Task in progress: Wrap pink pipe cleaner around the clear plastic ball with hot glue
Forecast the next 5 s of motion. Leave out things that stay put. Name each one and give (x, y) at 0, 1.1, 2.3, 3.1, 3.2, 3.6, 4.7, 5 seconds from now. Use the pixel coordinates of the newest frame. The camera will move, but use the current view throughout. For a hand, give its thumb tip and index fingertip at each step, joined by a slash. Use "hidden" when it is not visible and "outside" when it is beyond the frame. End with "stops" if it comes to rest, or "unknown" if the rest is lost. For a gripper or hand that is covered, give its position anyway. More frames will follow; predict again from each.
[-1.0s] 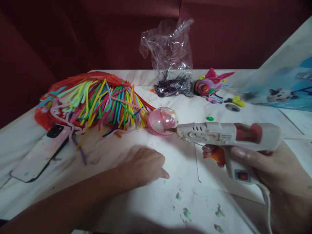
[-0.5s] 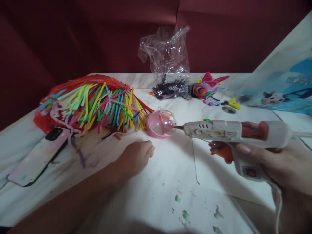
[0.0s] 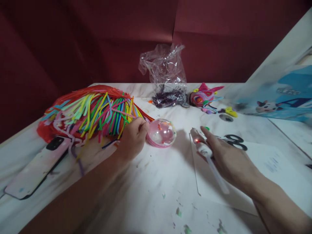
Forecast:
clear plastic ball wrapped in pink pipe cleaner: (161, 133) (160, 145) (156, 150) (166, 150) (167, 143) (159, 150) (162, 157) (163, 157)
white hot glue gun: (204, 147) (185, 150) stops
left hand: (146, 123)/(144, 133) (160, 158)/(163, 144) (150, 148)/(143, 134) (148, 161)/(152, 127) (147, 145)/(152, 125) (160, 171)/(152, 131) (168, 179)/(150, 137) (171, 177)/(154, 138)
right hand: (207, 150)/(202, 128) (172, 153)/(172, 134) (171, 161)/(170, 145) (186, 149)/(177, 136) (184, 150)/(184, 132) (178, 157)/(179, 139) (170, 158)/(172, 140) (171, 159)/(173, 140)

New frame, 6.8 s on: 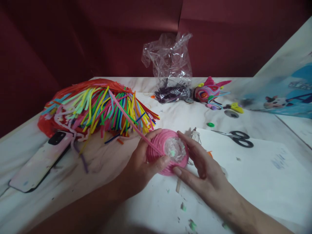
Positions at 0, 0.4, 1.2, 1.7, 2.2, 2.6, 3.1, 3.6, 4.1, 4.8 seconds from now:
clear plastic ball wrapped in pink pipe cleaner: (167, 152) (167, 153) (165, 160) (164, 163) (164, 162) (164, 163) (159, 160) (156, 154) (152, 153) (156, 157)
left hand: (169, 156)/(164, 131) (170, 155)/(164, 132) (169, 159)/(164, 138) (166, 158)/(164, 137) (169, 162)/(170, 140) (169, 163)/(169, 144) (161, 153)/(162, 139) (156, 143)/(158, 134) (155, 146)/(155, 133) (160, 151)/(159, 139)
right hand: (175, 164)/(180, 135) (175, 162)/(178, 135) (173, 167)/(172, 141) (171, 171)/(169, 143) (172, 169)/(169, 142) (170, 171)/(169, 142) (174, 168)/(173, 139) (177, 173)/(164, 154) (178, 174)/(164, 158) (170, 176)/(160, 159)

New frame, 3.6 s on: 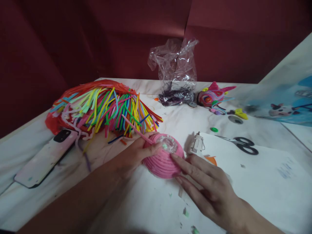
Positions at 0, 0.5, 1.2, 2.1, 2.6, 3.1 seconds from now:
clear plastic ball wrapped in pink pipe cleaner: (163, 156) (159, 155) (163, 159) (158, 154) (154, 157) (154, 158)
white hot glue gun: (199, 152) (199, 152) (199, 152) (201, 153) (200, 154) (229, 168)
left hand: (164, 144)/(164, 136) (162, 148)/(161, 135) (167, 153)/(166, 141) (163, 152)/(159, 136) (157, 155)/(156, 138) (161, 162)/(161, 143)
right hand: (184, 176)/(173, 156) (186, 176)/(172, 160) (178, 178)/(168, 161) (200, 160)/(192, 148) (209, 161)/(201, 142) (248, 169)/(210, 168)

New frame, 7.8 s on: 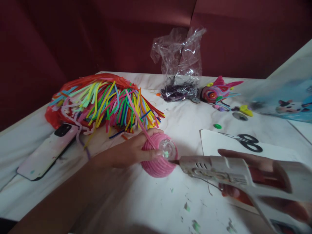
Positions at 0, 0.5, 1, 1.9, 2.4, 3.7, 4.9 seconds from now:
clear plastic ball wrapped in pink pipe cleaner: (159, 155) (160, 156) (158, 152) (167, 167) (169, 173) (172, 168) (170, 168)
white hot glue gun: (244, 179) (245, 181) (239, 151) (199, 166) stops
left hand: (163, 154)/(165, 136) (163, 155)/(165, 137) (160, 149)/(162, 134) (168, 160)/(173, 143) (173, 167)/(177, 153) (175, 173)/(176, 147) (175, 163)/(177, 149)
right hand: (268, 199)/(213, 153) (276, 188)/(214, 156) (224, 155)/(222, 132) (182, 172)/(185, 139) (179, 170)/(181, 139) (186, 168)/(186, 141) (187, 169)/(185, 143)

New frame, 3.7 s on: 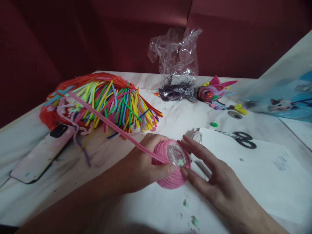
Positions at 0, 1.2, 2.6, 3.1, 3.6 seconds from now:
clear plastic ball wrapped in pink pipe cleaner: (171, 164) (169, 165) (170, 166) (157, 154) (156, 159)
left hand: (175, 169)/(174, 144) (174, 160)/(176, 146) (174, 163)/(175, 144) (161, 152)/(163, 134) (159, 157)/(162, 137)
right hand: (185, 164)/(184, 138) (186, 165)/(183, 140) (214, 146)/(212, 153) (210, 152)/(210, 154) (205, 154)/(207, 164)

